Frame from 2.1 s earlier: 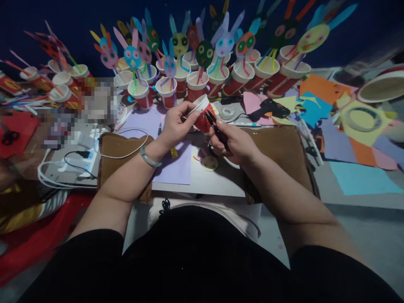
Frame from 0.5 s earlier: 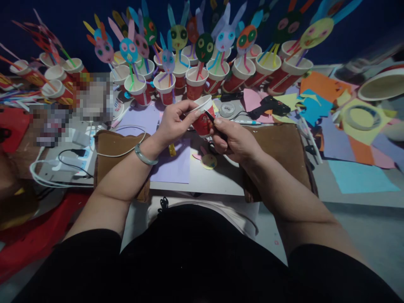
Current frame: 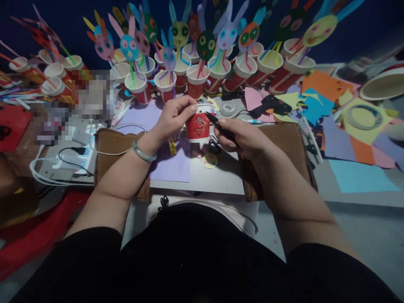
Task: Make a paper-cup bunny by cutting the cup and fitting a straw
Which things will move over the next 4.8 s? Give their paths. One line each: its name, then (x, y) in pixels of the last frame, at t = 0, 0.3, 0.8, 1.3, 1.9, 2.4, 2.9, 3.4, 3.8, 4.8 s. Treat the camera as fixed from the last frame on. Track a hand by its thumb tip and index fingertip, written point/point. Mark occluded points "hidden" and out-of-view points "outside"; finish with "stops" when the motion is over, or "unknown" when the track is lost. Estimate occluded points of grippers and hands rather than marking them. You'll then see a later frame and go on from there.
red paper cup: (199, 124) (198, 125) (194, 131) (193, 133) (197, 129) (197, 130) (195, 132) (193, 134) stops
black pointed cutting tool: (220, 126) (219, 126) (216, 131) (215, 132) (216, 128) (215, 129) (214, 129) stops
left hand: (200, 105)/(196, 112) (202, 106)/(197, 114) (200, 109)/(195, 119) (198, 112)/(193, 119) (197, 106)/(195, 115) (195, 108)/(195, 115) (197, 108)/(195, 117) (198, 110)/(196, 119) (198, 114)/(197, 121) (199, 116)/(198, 123)
right hand: (213, 115)/(216, 133) (212, 116)/(216, 134) (209, 121)/(214, 137) (207, 122)/(212, 138) (209, 120)/(211, 136) (208, 122)/(211, 136) (207, 123)/(211, 137) (208, 125)/(212, 140) stops

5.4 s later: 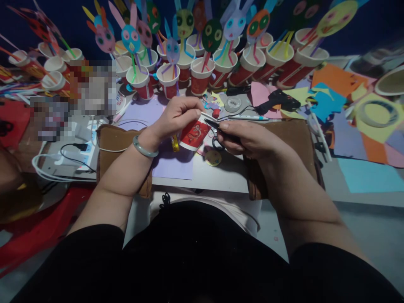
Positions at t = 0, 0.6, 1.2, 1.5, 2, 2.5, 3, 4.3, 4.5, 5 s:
red paper cup: (195, 133) (195, 134) (195, 135) (195, 135) (212, 121) (219, 115) (219, 113) (219, 108) stops
black pointed cutting tool: (218, 128) (217, 129) (217, 129) (217, 129) (236, 118) (233, 120) (231, 126) (224, 114) stops
left hand: (202, 111)/(201, 118) (203, 114)/(201, 120) (204, 116)/(201, 122) (206, 115)/(200, 122) (207, 103)/(205, 112) (220, 124)/(214, 124) (216, 116)/(211, 118) (211, 108)/(208, 109) stops
right hand: (213, 122)/(220, 140) (213, 123)/(219, 139) (213, 124)/(220, 140) (211, 126)/(220, 140) (213, 122)/(221, 122) (219, 121)/(219, 119) (222, 129)/(221, 123) (215, 117)/(223, 114) stops

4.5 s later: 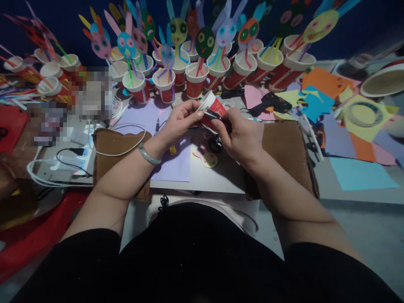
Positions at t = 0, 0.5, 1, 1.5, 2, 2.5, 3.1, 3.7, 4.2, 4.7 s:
red paper cup: (213, 112) (214, 112) (213, 112) (212, 112) (213, 109) (216, 108) (217, 107) (216, 108) (205, 111) (204, 111)
black pointed cutting tool: (218, 117) (219, 118) (218, 118) (223, 115) (218, 117) (217, 117) (217, 117) (216, 117) (258, 90) (249, 100)
left hand: (206, 110)/(204, 112) (207, 111)/(204, 113) (207, 111)/(205, 113) (206, 108)/(203, 110) (206, 108)/(199, 113) (209, 112)/(198, 117) (209, 111)/(198, 118) (208, 111)/(199, 117) (195, 93)/(194, 104) (189, 90)/(189, 106)
right hand: (211, 120)/(218, 117) (211, 120)/(219, 118) (211, 120)/(220, 119) (216, 116)/(222, 116) (210, 120)/(222, 115) (210, 120)/(221, 116) (211, 119)/(221, 117) (211, 120)/(220, 115) (254, 94)/(242, 109) unknown

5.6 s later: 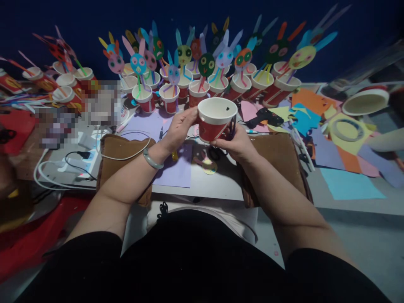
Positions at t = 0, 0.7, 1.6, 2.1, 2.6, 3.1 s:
red paper cup: (216, 120) (209, 122) (188, 105) (193, 109) (197, 111) (171, 92)
black pointed cutting tool: (232, 128) (228, 134) (209, 136) (213, 133) (214, 131) (223, 125)
left hand: (200, 109)/(209, 110) (215, 135)/(204, 108) (179, 90)/(198, 103) (187, 95)/(199, 107) (190, 96)/(200, 106) (171, 86)/(173, 88)
right hand: (206, 145)/(213, 127) (205, 139)/(217, 130) (200, 140)/(210, 141) (205, 136)/(208, 136) (208, 132)/(211, 134) (221, 127)/(227, 126)

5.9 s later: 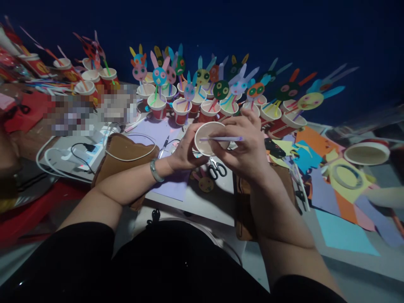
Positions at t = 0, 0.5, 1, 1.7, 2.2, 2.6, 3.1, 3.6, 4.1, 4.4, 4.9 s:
red paper cup: (209, 140) (206, 139) (204, 137) (207, 140) (209, 140) (208, 139) (207, 138) (207, 139) (207, 143) (205, 145) (201, 151)
purple straw: (226, 139) (240, 132) (229, 138) (225, 134) (226, 135) (221, 135) (222, 127) (220, 129) (217, 132) (210, 134) (209, 136)
right hand: (204, 140)/(205, 137) (220, 131)/(219, 130) (213, 133)/(217, 134) (210, 137)/(211, 130) (212, 135)/(216, 137) (211, 139)/(209, 137) (212, 129)/(212, 125) (214, 129)/(211, 126) (209, 130)/(211, 131) (204, 137)/(209, 139) (204, 138)/(209, 140)

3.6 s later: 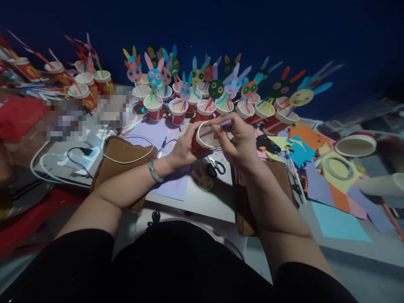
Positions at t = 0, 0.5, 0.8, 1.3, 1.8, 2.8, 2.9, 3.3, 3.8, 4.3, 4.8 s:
red paper cup: (205, 137) (204, 142) (203, 144) (199, 150) (205, 150) (206, 147) (205, 144) (206, 134) (206, 125) (203, 128) (203, 128)
purple straw: (217, 127) (214, 130) (206, 132) (204, 134) (205, 133) (200, 129) (200, 128) (196, 122) (193, 134) (191, 133) (186, 132)
left hand: (213, 155)/(205, 123) (213, 158)/(208, 127) (208, 161)/(205, 132) (210, 151)/(205, 133) (202, 142)/(199, 145) (202, 135)/(195, 141) unknown
right hand: (211, 127)/(208, 125) (206, 129)/(208, 129) (202, 136)/(207, 137) (202, 136)/(207, 138) (202, 137)/(210, 140) (201, 136)/(199, 125) (201, 137)/(197, 123) (197, 136)/(197, 115) (195, 139)/(202, 113) (198, 138)/(202, 114) (195, 140)/(202, 114)

